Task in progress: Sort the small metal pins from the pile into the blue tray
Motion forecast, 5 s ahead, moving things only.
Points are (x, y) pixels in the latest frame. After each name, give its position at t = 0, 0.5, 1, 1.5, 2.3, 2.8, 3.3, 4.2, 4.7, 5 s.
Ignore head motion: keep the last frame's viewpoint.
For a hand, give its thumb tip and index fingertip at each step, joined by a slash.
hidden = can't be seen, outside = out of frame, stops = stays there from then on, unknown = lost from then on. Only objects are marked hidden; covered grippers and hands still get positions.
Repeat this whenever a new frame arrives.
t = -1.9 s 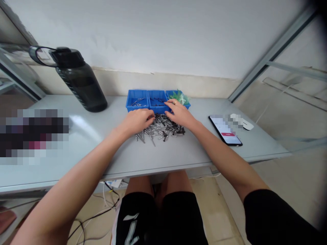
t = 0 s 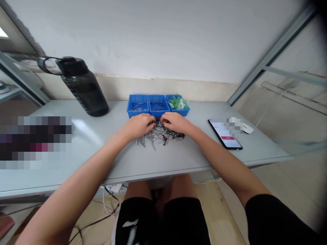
right hand: (164, 123)/(162, 124) (159, 125)/(158, 126) (158, 123)/(157, 122) (161, 121)/(160, 122) (159, 122)/(160, 124) (159, 121)/(158, 121) stops

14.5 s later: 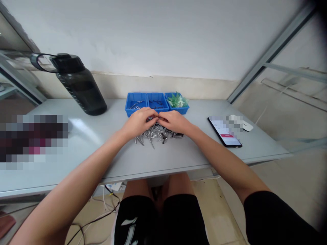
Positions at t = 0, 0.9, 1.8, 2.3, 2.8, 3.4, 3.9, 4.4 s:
right hand: (159, 120)/(162, 123) (159, 118)/(159, 121) (160, 118)/(159, 115) (159, 120)/(160, 122) (165, 113)/(161, 105) (166, 112)/(162, 107) (161, 120)/(154, 119) (162, 120)/(157, 119)

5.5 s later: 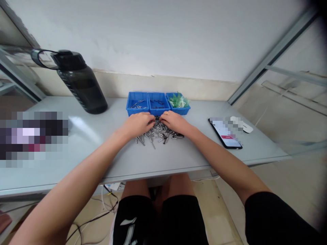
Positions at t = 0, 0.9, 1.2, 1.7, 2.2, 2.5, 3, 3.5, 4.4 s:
left hand: (153, 122)/(154, 123) (153, 122)/(154, 123) (154, 122)/(154, 123) (153, 121)/(154, 120) (154, 120)/(153, 120) (156, 119)/(154, 120) (157, 112)/(157, 114) (157, 114)/(158, 114) (155, 117)/(157, 115)
right hand: (163, 120)/(159, 121) (164, 120)/(160, 120) (163, 120)/(160, 121) (163, 115)/(161, 116) (161, 115)/(159, 116) (161, 114)/(159, 115) (162, 112)/(160, 113) (161, 115)/(159, 116) (161, 116)/(160, 116)

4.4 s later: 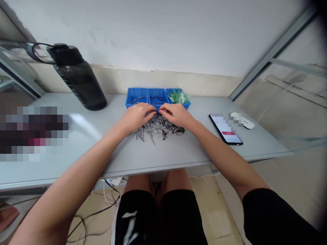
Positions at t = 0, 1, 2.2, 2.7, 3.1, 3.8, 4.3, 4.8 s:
right hand: (160, 113)/(159, 114) (161, 111)/(159, 110) (162, 113)/(161, 116) (160, 117)/(158, 116) (160, 117)/(156, 116) (166, 111)/(163, 103) (165, 111)/(162, 101) (163, 117)/(159, 117)

